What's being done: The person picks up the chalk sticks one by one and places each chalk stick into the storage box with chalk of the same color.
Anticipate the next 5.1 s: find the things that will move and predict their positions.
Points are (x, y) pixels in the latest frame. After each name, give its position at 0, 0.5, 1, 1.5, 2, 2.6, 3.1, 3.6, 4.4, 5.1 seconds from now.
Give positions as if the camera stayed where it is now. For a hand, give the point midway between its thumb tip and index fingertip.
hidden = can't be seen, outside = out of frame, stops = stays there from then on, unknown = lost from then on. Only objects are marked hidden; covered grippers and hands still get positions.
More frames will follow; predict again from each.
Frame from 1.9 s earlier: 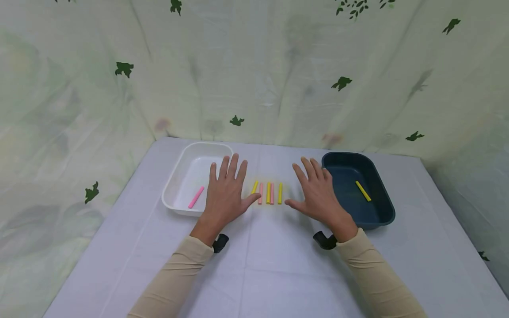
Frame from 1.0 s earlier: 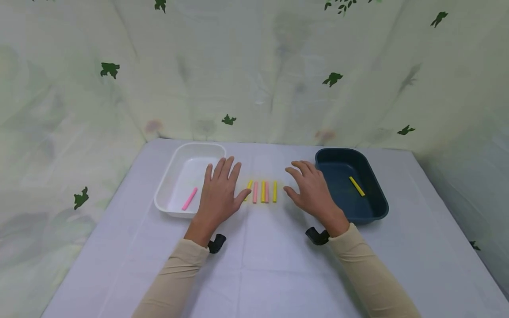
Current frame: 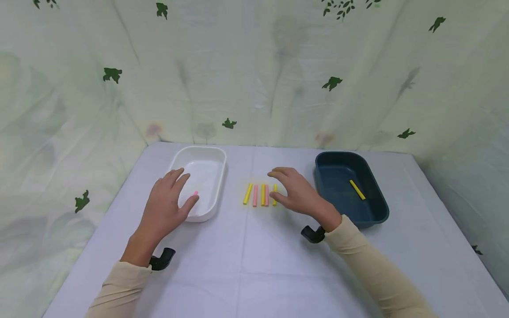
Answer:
pink chalk stick: (255, 195) (255, 195) (255, 195) (255, 195) (255, 195) (255, 195) (255, 195) (255, 190) (242, 179) (224, 176)
left hand: (185, 186) (156, 194) (158, 199) stops
right hand: (261, 185) (250, 190) (249, 189) (249, 189) (253, 190) (247, 196) (246, 196) (247, 189) (235, 180) (214, 177)

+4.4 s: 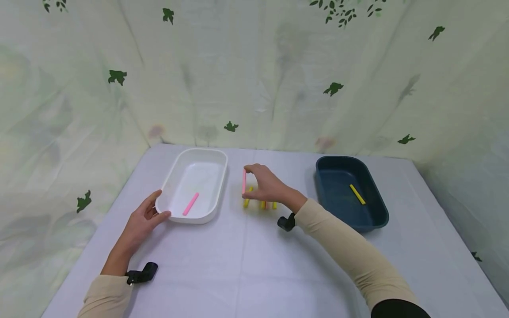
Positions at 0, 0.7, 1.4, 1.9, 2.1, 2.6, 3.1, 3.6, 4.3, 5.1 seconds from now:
pink chalk stick: (244, 181) (223, 179) (219, 179) (220, 182) (220, 182) (219, 182) (189, 191) stops
right hand: (236, 182) (216, 179) (211, 179) (212, 183) (212, 183) (211, 183) (211, 181) (217, 180) (245, 185) (257, 187)

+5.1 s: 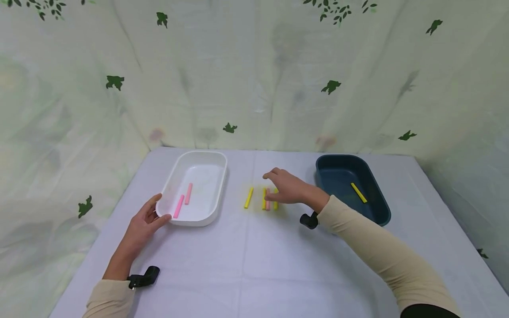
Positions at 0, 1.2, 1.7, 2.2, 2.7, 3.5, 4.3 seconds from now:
right hand: (257, 188) (260, 194) (260, 198) (260, 199) (260, 199) (260, 199) (261, 193)

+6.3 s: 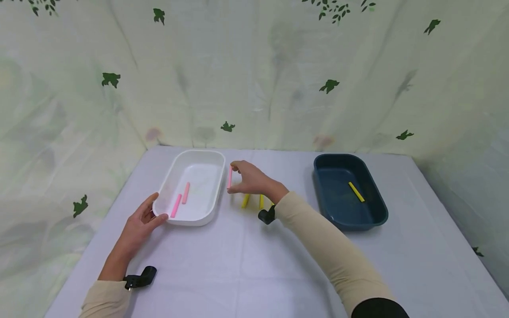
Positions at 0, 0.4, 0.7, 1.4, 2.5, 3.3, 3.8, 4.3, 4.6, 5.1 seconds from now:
pink chalk stick: (230, 178) (222, 180) (219, 181) (219, 184) (216, 185) (189, 193) stops
right hand: (222, 177) (213, 180) (212, 181) (213, 185) (208, 186) (211, 188) (237, 197) (267, 207) (284, 204) (310, 205)

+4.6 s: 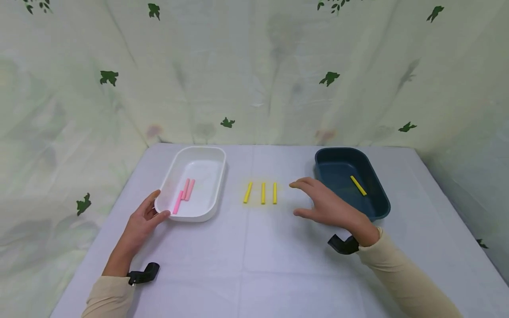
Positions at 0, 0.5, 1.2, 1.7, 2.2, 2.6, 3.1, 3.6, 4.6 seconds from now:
left hand: (157, 199) (158, 200) (157, 200) (157, 200) (157, 200) (152, 186) (205, 192) (246, 193) (278, 228)
right hand: (284, 200) (311, 200) (329, 193) (335, 192) (338, 192) (343, 190) (344, 191) (352, 194) (365, 194)

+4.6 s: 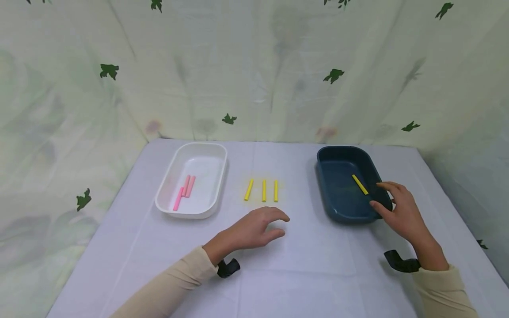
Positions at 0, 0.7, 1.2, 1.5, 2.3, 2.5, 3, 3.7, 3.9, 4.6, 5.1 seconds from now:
left hand: (279, 227) (287, 222) (278, 218) (267, 207) (250, 182) (246, 178) (243, 187) stops

